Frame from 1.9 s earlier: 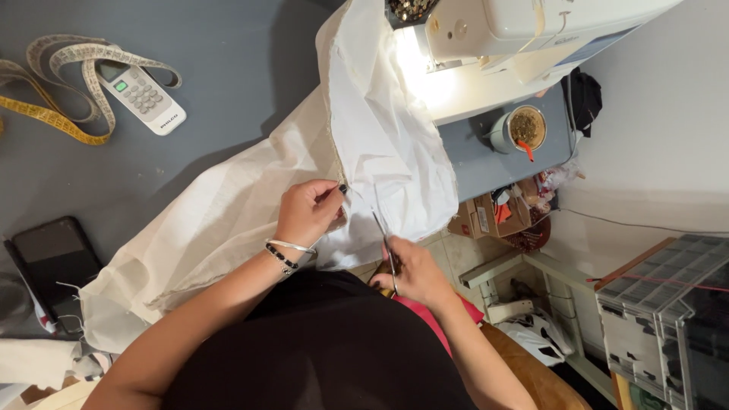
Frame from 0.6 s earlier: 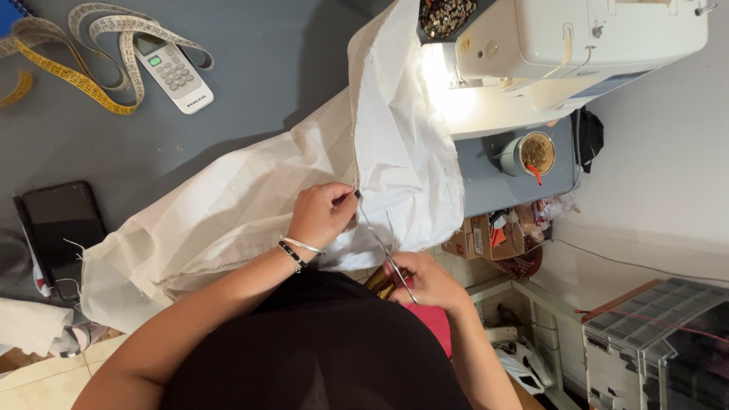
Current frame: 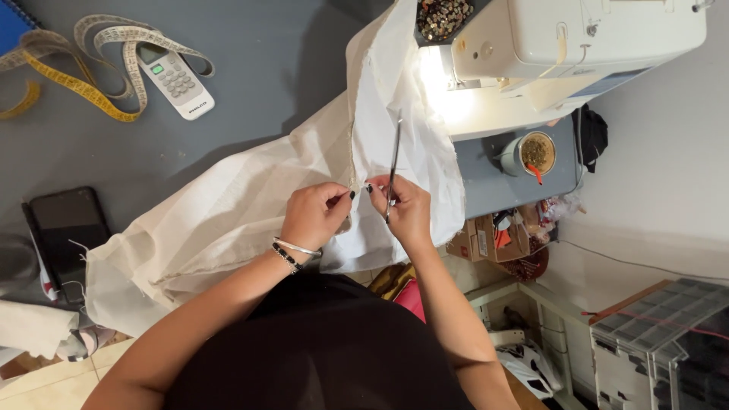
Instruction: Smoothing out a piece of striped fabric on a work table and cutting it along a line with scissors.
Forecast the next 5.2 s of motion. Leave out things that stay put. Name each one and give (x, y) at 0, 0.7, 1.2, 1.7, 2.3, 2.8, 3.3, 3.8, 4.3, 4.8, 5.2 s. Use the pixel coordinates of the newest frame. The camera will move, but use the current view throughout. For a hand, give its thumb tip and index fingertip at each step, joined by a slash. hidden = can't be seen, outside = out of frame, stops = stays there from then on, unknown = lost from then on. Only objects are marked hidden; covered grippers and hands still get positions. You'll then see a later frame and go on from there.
metal scissors: (394, 167) (421, 196) (383, 244) (381, 237) (388, 245) (378, 165) (388, 148) (348, 107) (374, 117) (382, 238) (378, 220)
white striped fabric: (321, 180) (329, 168) (326, 168) (328, 168) (327, 167) (329, 168) (332, 165) (331, 174) (346, 176) (327, 166) (323, 167)
left hand: (351, 197)/(350, 197) (361, 186)/(362, 187) (354, 187)/(357, 186) (355, 187)/(358, 187) (351, 187)/(351, 186) (340, 184)/(343, 180) (354, 190)/(344, 169) (306, 187)/(317, 168) (339, 164)/(344, 156) (351, 171)/(358, 166) (350, 173)/(358, 166)
right hand: (367, 186)/(372, 185) (395, 227)/(404, 218) (372, 275)/(385, 270) (369, 267)/(384, 264) (369, 279)/(381, 268) (360, 183)/(367, 186) (372, 170)/(374, 168) (360, 131)/(366, 132) (375, 147)/(382, 148) (365, 270)/(378, 265) (362, 258)/(382, 254)

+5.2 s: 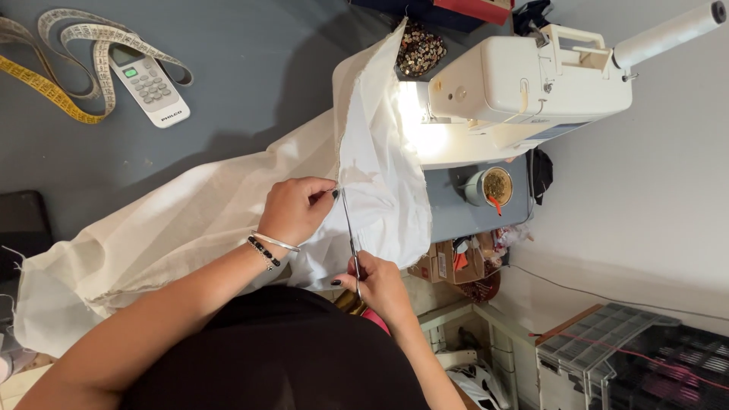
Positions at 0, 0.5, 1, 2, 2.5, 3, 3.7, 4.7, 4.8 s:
metal scissors: (352, 243) (353, 240) (376, 234) (396, 152) (345, 172) (341, 183) (347, 197) (305, 164) (322, 163)
white striped fabric: (302, 188) (299, 186) (298, 184) (310, 198) (303, 203) (300, 208) (303, 197) (227, 206) (231, 206)
left hand: (328, 196)/(337, 189) (327, 197)/(335, 190) (327, 195)/(331, 191) (305, 191)/(318, 181) (307, 194)/(316, 183) (304, 173)/(307, 172) (315, 227)/(308, 191) (264, 202)/(265, 173) (255, 200)/(261, 172)
right hand: (334, 280)/(354, 276) (337, 275)/(356, 271) (346, 266)/(357, 237) (371, 176)/(381, 175) (327, 202)/(332, 198) (329, 211)/(332, 209) (329, 223)/(332, 220) (279, 203)/(285, 193) (287, 194)/(294, 177)

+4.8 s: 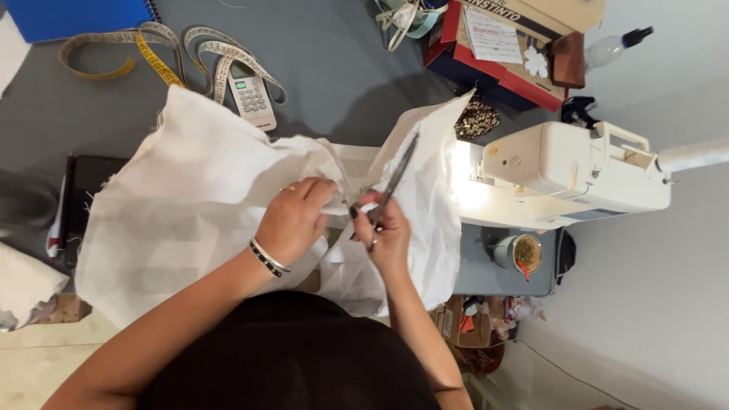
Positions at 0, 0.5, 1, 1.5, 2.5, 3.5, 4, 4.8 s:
metal scissors: (390, 191) (359, 173) (368, 258) (361, 265) (392, 213) (405, 207) (354, 257) (352, 250)
white striped fabric: (302, 211) (315, 213) (325, 211) (329, 212) (329, 215) (332, 210) (330, 208) (327, 208)
left hand: (319, 210)/(334, 188) (327, 207)/(325, 203) (325, 203)/(327, 207) (332, 210)/(331, 209) (332, 218)/(335, 218) (331, 195)/(326, 195) (330, 187)/(319, 202) (327, 188)/(321, 197)
right hand: (354, 211)/(362, 198) (354, 203)/(358, 197) (389, 304)/(364, 306) (380, 306)/(357, 310) (365, 233)/(362, 222) (380, 238)/(372, 235) (360, 305)/(340, 292) (334, 289)/(344, 285)

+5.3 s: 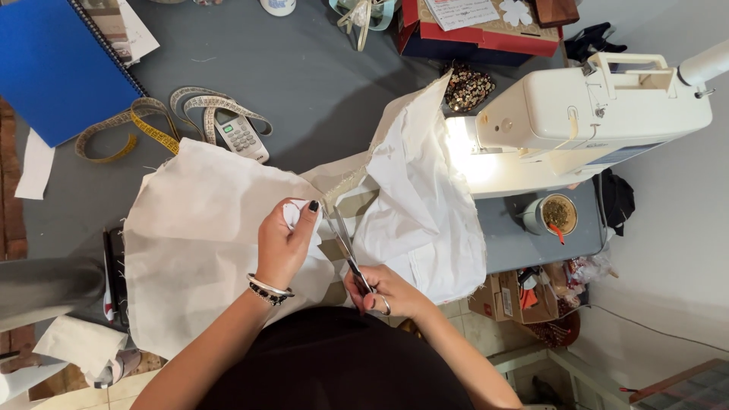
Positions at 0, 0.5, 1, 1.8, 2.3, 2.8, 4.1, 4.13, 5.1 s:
metal scissors: (352, 262) (346, 255) (339, 183) (360, 170) (351, 256) (347, 258) (350, 179) (348, 181) (346, 259)
left hand: (312, 205)/(312, 214) (311, 209)/(312, 214) (316, 222)/(316, 220) (319, 210)/(316, 207) (308, 194)/(311, 203) (306, 196)/(310, 206) (299, 212)/(298, 206) (303, 213)/(301, 205) (306, 196)/(310, 207)
right hand: (366, 308)/(354, 304) (340, 300)/(352, 295) (339, 209)/(340, 205) (353, 199)/(358, 198) (366, 311)/(345, 290) (359, 310)/(342, 290) (336, 208)/(337, 207) (335, 210)/(337, 208) (355, 311)/(340, 292)

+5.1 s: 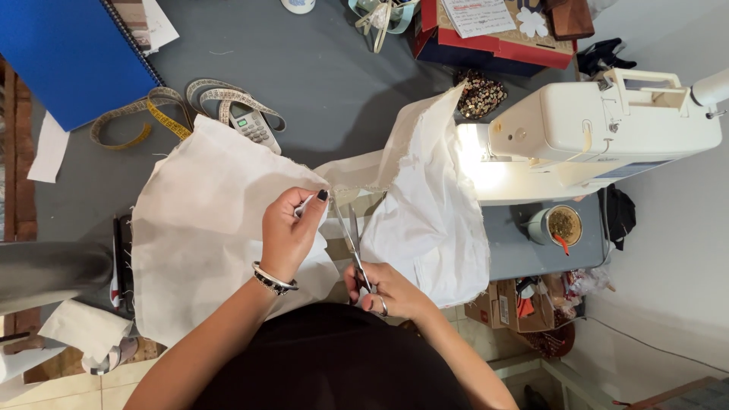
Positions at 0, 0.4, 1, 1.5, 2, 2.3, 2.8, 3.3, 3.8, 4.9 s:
metal scissors: (357, 257) (353, 256) (378, 228) (394, 171) (383, 181) (401, 167) (392, 178) (393, 171) (393, 227) (370, 252)
white striped fabric: (325, 212) (323, 212) (326, 213) (324, 222) (329, 219) (329, 220) (323, 222) (320, 229) (324, 236) (313, 239)
left hand: (321, 193)/(324, 204) (322, 195)/(324, 206) (324, 196)/(328, 201) (290, 207)/(291, 204) (321, 207)/(327, 196) (331, 213)/(340, 206) (344, 226)/(334, 200) (354, 224)/(342, 224) (315, 208)/(320, 203) (320, 216)/(326, 212)
right hand: (364, 310)/(349, 290) (360, 306)/(346, 288) (352, 273)/(355, 246) (372, 197)/(375, 195) (369, 204)/(372, 203) (386, 194)/(390, 193) (380, 205)/(383, 205) (385, 201)/(387, 197) (412, 285)/(380, 265) (370, 298)/(375, 290)

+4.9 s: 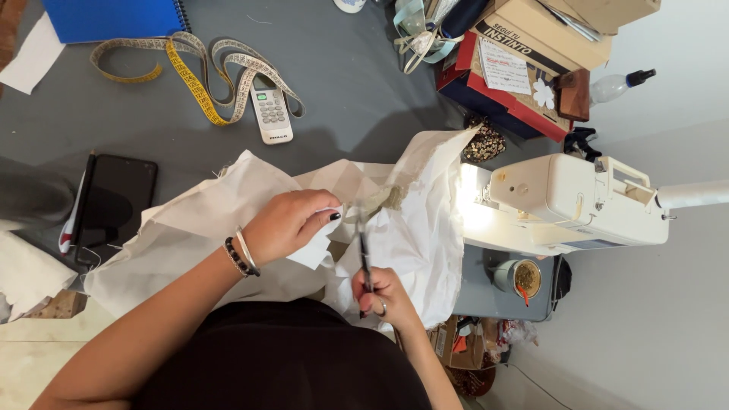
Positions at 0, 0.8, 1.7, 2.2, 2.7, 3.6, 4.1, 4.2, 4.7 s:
metal scissors: (366, 260) (359, 204) (353, 265) (348, 258) (389, 229) (376, 211) (357, 211) (358, 210) (377, 198)
white striped fabric: (317, 233) (310, 226) (315, 229) (314, 230) (316, 230) (316, 233) (325, 231) (329, 228) (336, 234)
left hand: (331, 213)/(337, 210) (320, 230)/(328, 213) (325, 198)/(328, 202) (328, 204)/(331, 206) (329, 216)/(335, 215) (316, 204)/(319, 192) (326, 221)/(330, 208) (319, 216)/(327, 213) (322, 226)/(297, 210)
right hand: (358, 305)/(359, 299) (338, 227)/(343, 220) (359, 326)/(351, 308) (344, 315)/(349, 303) (353, 252)/(369, 213) (361, 226)/(363, 226) (341, 231)/(345, 230) (345, 228)/(348, 227) (367, 217)/(369, 218)

